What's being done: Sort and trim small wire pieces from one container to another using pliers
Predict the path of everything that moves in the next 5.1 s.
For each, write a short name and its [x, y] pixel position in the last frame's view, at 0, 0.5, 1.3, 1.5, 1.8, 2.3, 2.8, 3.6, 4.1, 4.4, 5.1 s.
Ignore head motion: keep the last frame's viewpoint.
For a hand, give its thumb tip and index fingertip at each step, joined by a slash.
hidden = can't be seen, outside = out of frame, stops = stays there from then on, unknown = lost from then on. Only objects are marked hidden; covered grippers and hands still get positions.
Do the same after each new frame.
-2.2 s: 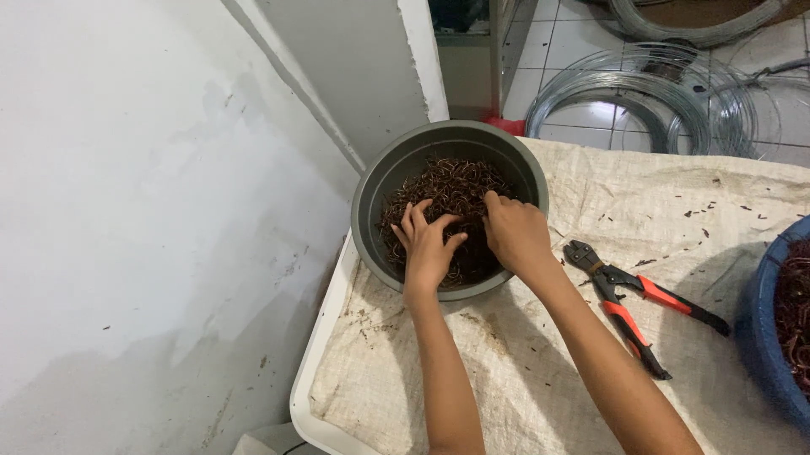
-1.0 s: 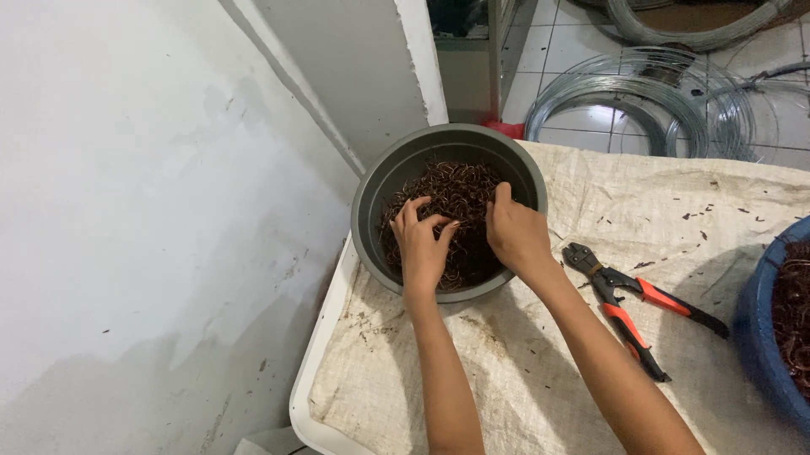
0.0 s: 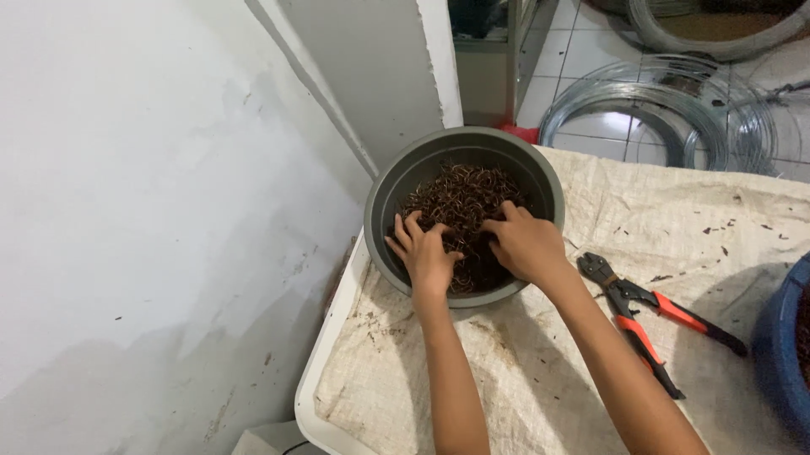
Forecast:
small bent wire piece: hidden hidden hidden hidden hidden hidden hidden hidden [685, 247] [724, 277] [590, 236]
left hand: [465, 245]/[448, 229] [453, 248]/[436, 244] [452, 225]/[444, 224] [452, 216]/[448, 217] [452, 214]/[446, 216] [452, 219]/[444, 219] [441, 224]/[435, 225] [456, 234]/[449, 231] [599, 238]/[600, 234] [572, 228]/[568, 219] [567, 260]/[573, 249]
right hand: [494, 245]/[486, 230] [495, 239]/[490, 217] [496, 215]/[503, 209] [501, 213]/[505, 205] [503, 215]/[505, 204] [496, 232]/[491, 216] [488, 240]/[489, 218] [491, 228]/[494, 217] [686, 265]/[684, 253] [730, 292]/[731, 274] [589, 246]/[599, 234]

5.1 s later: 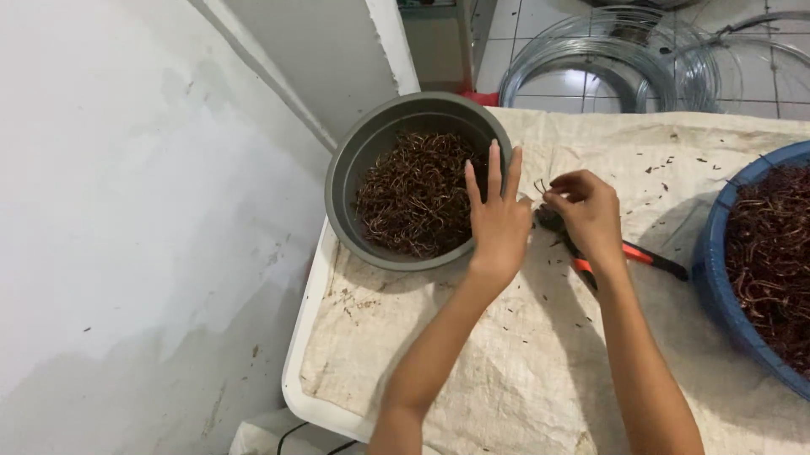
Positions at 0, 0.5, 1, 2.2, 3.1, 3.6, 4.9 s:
small bent wire piece: [542, 188] [559, 199] [706, 177] hidden hidden hidden hidden
left hand: [521, 213]/[525, 202] [529, 225]/[528, 202] [645, 198]/[651, 186] [448, 221]/[430, 208] [398, 215]/[387, 207] [411, 224]/[400, 220] [440, 207]/[436, 191]
right hand: [542, 198]/[550, 185] [564, 210]/[572, 193] [721, 192]/[752, 175] [469, 204]/[472, 189] [468, 200]/[456, 183] [460, 188]/[458, 175] [456, 193]/[449, 188]

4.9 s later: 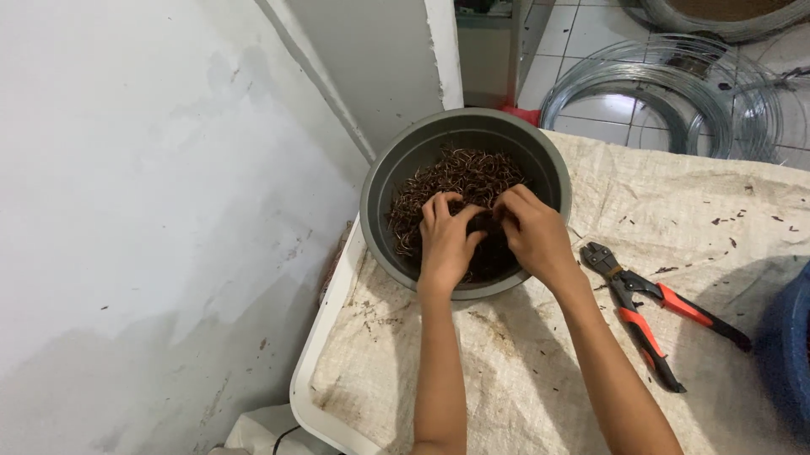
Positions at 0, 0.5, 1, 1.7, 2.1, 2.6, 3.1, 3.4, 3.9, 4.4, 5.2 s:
left hand: [484, 231]/[482, 212] [476, 232]/[477, 215] [467, 232]/[461, 224] [462, 205]/[458, 207] [471, 209]/[467, 210] [477, 214]/[471, 212] [454, 204]/[449, 208] [451, 203]/[447, 206] [446, 203]/[444, 205] [475, 218]/[479, 196] [473, 211]/[462, 209]
right hand: [504, 218]/[497, 212] [494, 220]/[488, 211] [492, 223]/[479, 196] [493, 211]/[490, 178] [485, 214]/[483, 198] [490, 215]/[491, 209] [487, 226]/[494, 207] [492, 232]/[490, 213] [493, 213]/[491, 205] [492, 210]/[489, 206] [497, 212]/[497, 198]

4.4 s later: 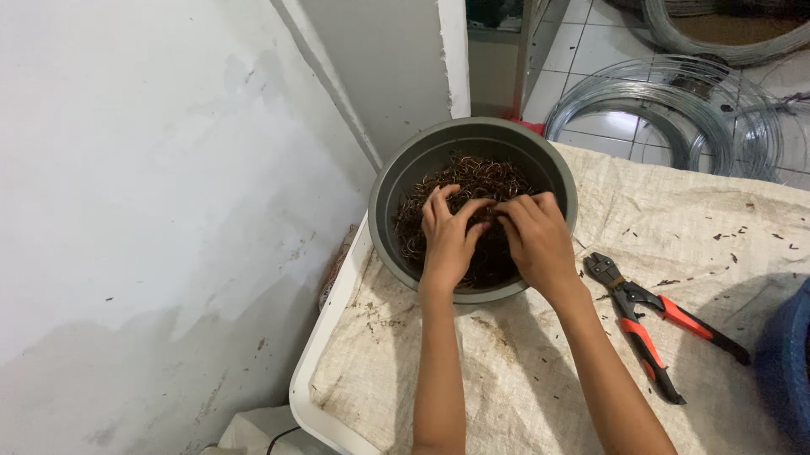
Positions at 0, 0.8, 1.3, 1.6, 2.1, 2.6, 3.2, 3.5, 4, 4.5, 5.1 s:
left hand: [483, 224]/[487, 203] [481, 218]/[471, 215] [481, 216]/[468, 220] [480, 211]/[467, 218] [475, 209]/[464, 217] [459, 204]/[452, 212] [457, 203]/[450, 214] [469, 209]/[462, 217] [473, 210]/[466, 211] [474, 211]/[470, 216] [489, 216]/[480, 224]
right hand: [500, 217]/[498, 213] [505, 220]/[505, 206] [510, 218]/[511, 201] [504, 221]/[500, 206] [509, 220]/[497, 210] [514, 217]/[506, 201] stops

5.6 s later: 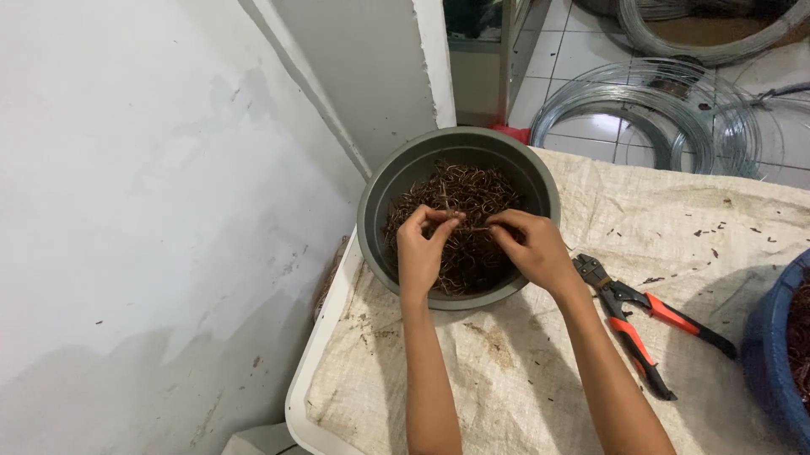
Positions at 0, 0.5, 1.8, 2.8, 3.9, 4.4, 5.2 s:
small twisted brown wire piece: [471, 227] [468, 225] [476, 226] [463, 221] [618, 280] [614, 278] [624, 257]
left hand: [458, 217]/[453, 221] [452, 211]/[447, 217] [464, 220]/[463, 225] [451, 221]/[452, 218] [615, 280]/[613, 277] [614, 275]/[610, 274] [623, 255]/[621, 251]
right hand: [492, 226]/[482, 222] [492, 222]/[489, 214] [490, 219]/[498, 219] [495, 224]/[492, 203] [612, 359]/[656, 310] [650, 320]/[669, 306] [642, 345]/[647, 318]

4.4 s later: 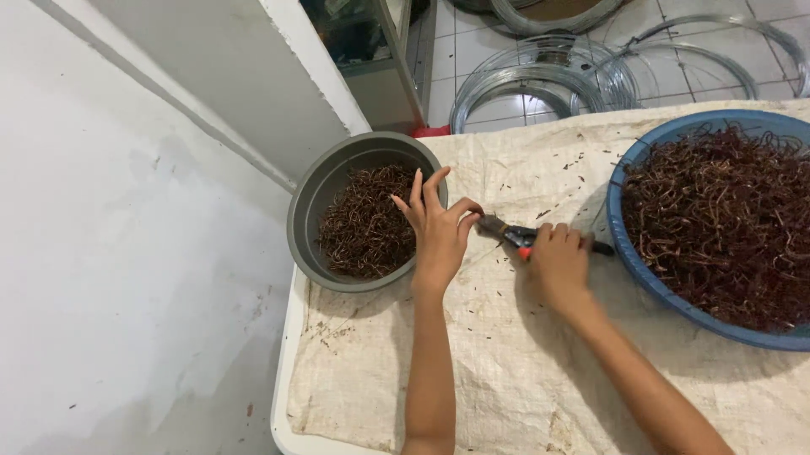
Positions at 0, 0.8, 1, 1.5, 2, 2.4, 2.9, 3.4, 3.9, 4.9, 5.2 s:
orange and black cutting pliers: [529, 241] [530, 233] [536, 235] [533, 234] [534, 230] [530, 226] [519, 235] [519, 236] [519, 229] stops
small twisted brown wire piece: [481, 215] [482, 197] [489, 195] [484, 196] [488, 201] [481, 197] [476, 196] [474, 197] [475, 182] [466, 177] [477, 183]
left hand: [480, 213]/[477, 213] [482, 195]/[477, 192] [487, 195]/[484, 192] [488, 193]/[477, 193] [491, 196]/[484, 202] [481, 190]/[475, 195] [476, 189]/[472, 195] [474, 189]/[468, 197] [475, 171]/[473, 187] [461, 164]/[464, 176] [473, 172]/[480, 185]
right hand: [536, 244]/[547, 228] [537, 265]/[540, 244] [541, 265]/[541, 247] [539, 264]/[536, 255] [539, 257]/[534, 236] [534, 254]/[529, 235] [519, 256]/[524, 249] [522, 261]/[527, 250] [523, 259]/[527, 252] stops

